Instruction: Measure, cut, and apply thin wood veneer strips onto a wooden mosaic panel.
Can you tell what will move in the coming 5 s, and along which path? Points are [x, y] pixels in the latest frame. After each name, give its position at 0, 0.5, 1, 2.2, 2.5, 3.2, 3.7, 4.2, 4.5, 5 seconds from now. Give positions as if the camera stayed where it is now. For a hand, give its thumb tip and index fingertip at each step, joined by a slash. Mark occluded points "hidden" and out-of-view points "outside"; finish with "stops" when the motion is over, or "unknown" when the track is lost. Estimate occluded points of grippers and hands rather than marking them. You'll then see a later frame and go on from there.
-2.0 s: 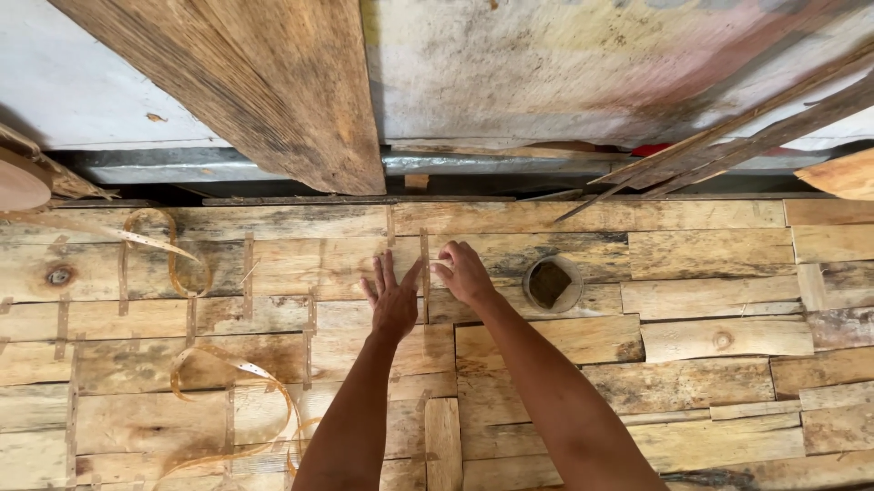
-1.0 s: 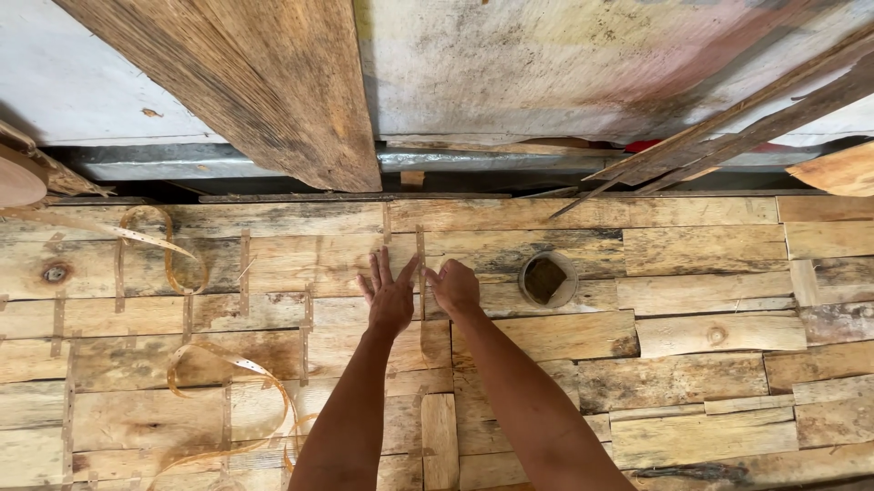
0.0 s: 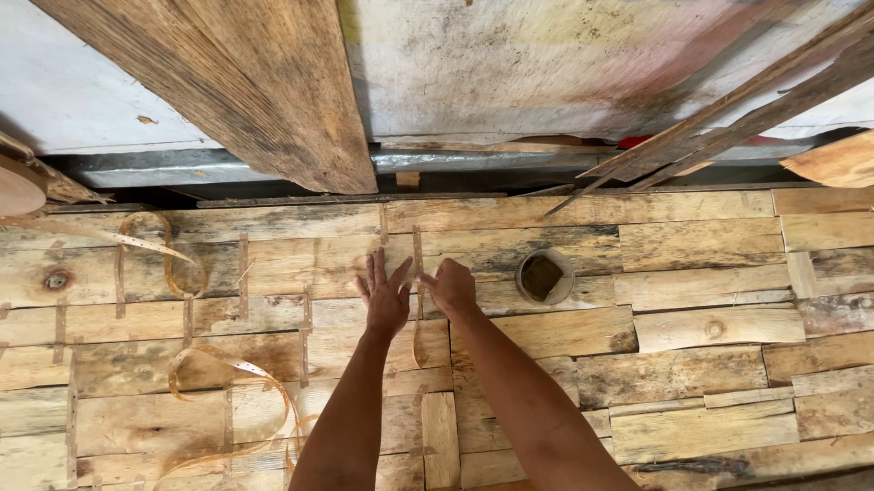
left hand: [406, 286]/[411, 260] [408, 290]/[402, 295] [416, 344]/[414, 348] [412, 317]/[408, 284] [411, 315]/[407, 283] [404, 316]/[408, 282] stops
right hand: [413, 279]/[438, 283] [414, 282]/[438, 281] [414, 282]/[437, 284] [417, 287]/[440, 280] [417, 299]/[437, 279] [417, 331]/[430, 283] [420, 325]/[433, 292] [421, 329]/[434, 296] [419, 301]/[438, 294] [416, 285]/[439, 290]

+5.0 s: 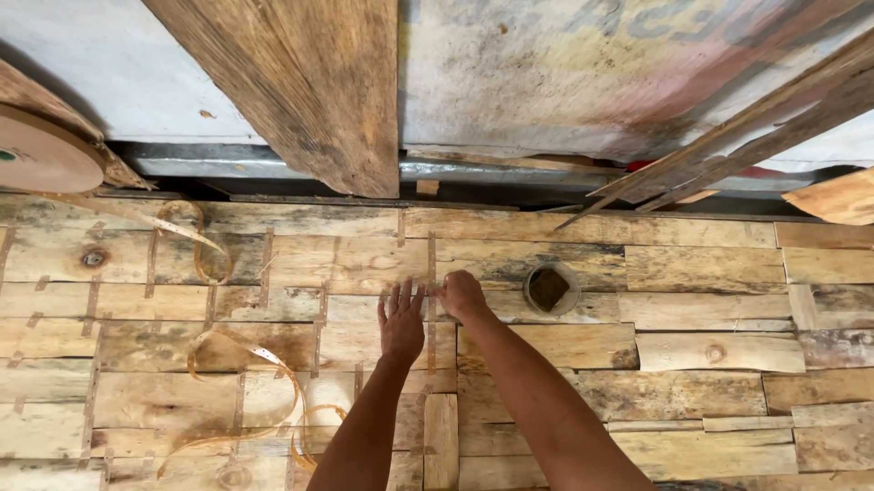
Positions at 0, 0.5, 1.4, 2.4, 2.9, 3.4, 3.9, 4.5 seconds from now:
short brown tape strip: hidden hidden hidden hidden hidden hidden [417, 370] [464, 394]
left hand: [413, 315]/[421, 285] [407, 319]/[420, 281] [412, 316]/[419, 282] [438, 368]/[436, 382] [441, 370]/[439, 385] [474, 387]/[469, 386] [421, 383]/[427, 384] [462, 415]/[461, 421]
right hand: [427, 292]/[448, 298] [428, 235]/[449, 250] [427, 275]/[445, 259] [432, 327]/[450, 326] [428, 345]/[450, 325] [428, 346]/[451, 318] [426, 341]/[446, 313] [483, 342]/[475, 342]

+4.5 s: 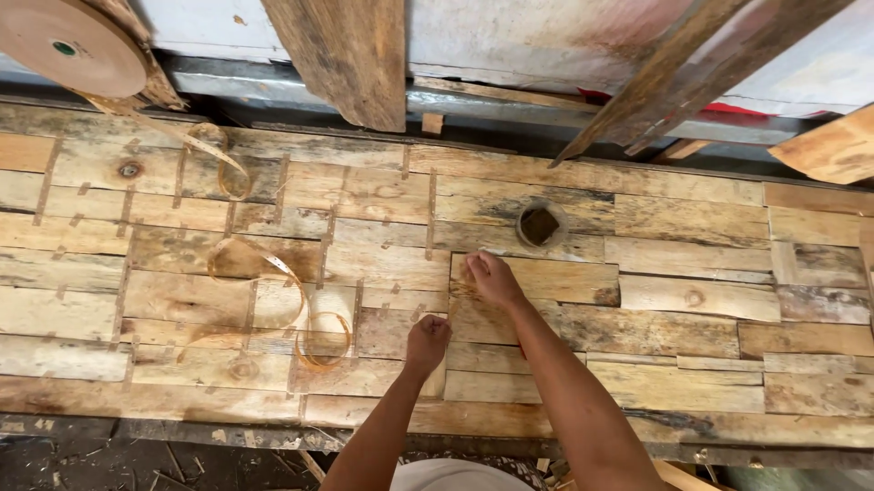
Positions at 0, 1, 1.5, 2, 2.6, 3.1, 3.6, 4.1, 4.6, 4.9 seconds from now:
short brown tape strip: [452, 304] [544, 277] [564, 228] [563, 223] [557, 225] [546, 232] [442, 275] stops
left hand: [449, 322]/[448, 328] [537, 283]/[531, 287] [555, 232]/[553, 236] [545, 230]/[540, 233] [541, 227]/[535, 233] [538, 242]/[535, 243] [437, 291]/[438, 293] [439, 287]/[439, 290] stops
right hand: [472, 257]/[466, 260] [550, 273]/[550, 278] [578, 223]/[575, 233] [557, 219]/[579, 216] [546, 223]/[564, 225] [554, 218]/[564, 230] [479, 265]/[480, 266] [461, 278]/[470, 263] [459, 263]/[468, 252] [460, 265]/[466, 255]

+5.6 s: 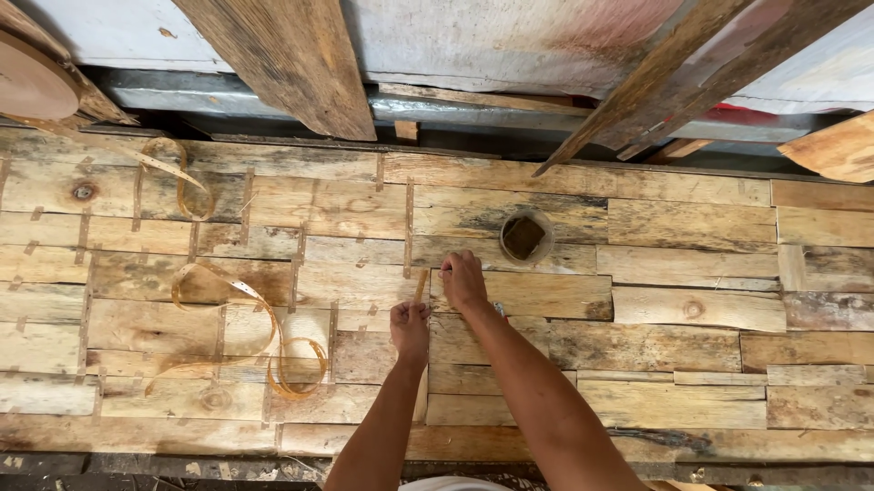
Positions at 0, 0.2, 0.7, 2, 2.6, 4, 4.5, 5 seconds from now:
left hand: [413, 301]/[416, 303] [414, 302]/[416, 303] [423, 292]/[426, 294] [408, 304]/[416, 304] [413, 304]/[420, 304] [426, 291]/[431, 295] stops
right hand: [439, 272]/[444, 272] [440, 273]/[449, 268] [438, 259]/[446, 265] [424, 262]/[444, 264] [423, 261]/[447, 259] [442, 250]/[448, 255] [431, 257]/[449, 257] [432, 253]/[451, 256]

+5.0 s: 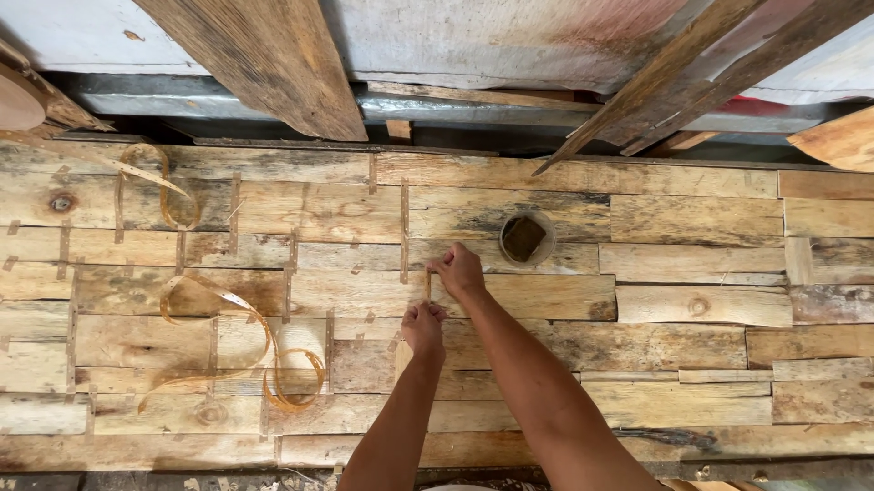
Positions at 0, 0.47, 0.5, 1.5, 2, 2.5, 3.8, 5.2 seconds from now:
left hand: [424, 300]/[430, 305] [424, 300]/[429, 305] [424, 300]/[429, 305] [425, 301]/[429, 306] [416, 301]/[412, 284] [417, 307]/[417, 285] [415, 307]/[420, 284] [434, 327]/[428, 289]
right hand: [427, 261]/[446, 264] [424, 265]/[447, 265] [423, 266]/[447, 265] [428, 262]/[446, 265] [424, 265]/[446, 265] [429, 259]/[446, 265] [426, 289]/[442, 266] [423, 283]/[446, 264]

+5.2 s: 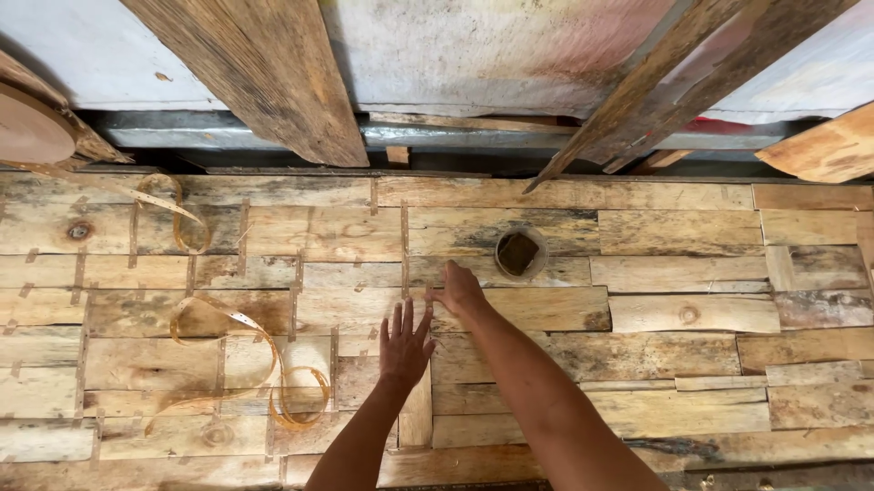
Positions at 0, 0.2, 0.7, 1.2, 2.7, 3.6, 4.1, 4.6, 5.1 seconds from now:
long curled tape trailing from roll: [247, 321] [247, 321] [247, 321] [247, 321] [247, 321] [243, 322] [273, 356] [290, 380] [306, 380]
left hand: [436, 341]/[429, 304] [436, 341]/[429, 304] [438, 341]/[429, 306] [431, 338]/[425, 306] [431, 366]/[421, 319] [331, 386]/[328, 386] [389, 403]/[391, 396] [432, 404]/[428, 400] [442, 393]/[436, 393]
right hand: [424, 299]/[446, 281] [429, 275]/[446, 275] [420, 278]/[447, 275] [435, 294]/[449, 284] [438, 332]/[444, 312] [371, 375]/[380, 375] [445, 362]/[443, 362] [435, 403]/[436, 397] [456, 401]/[447, 384]

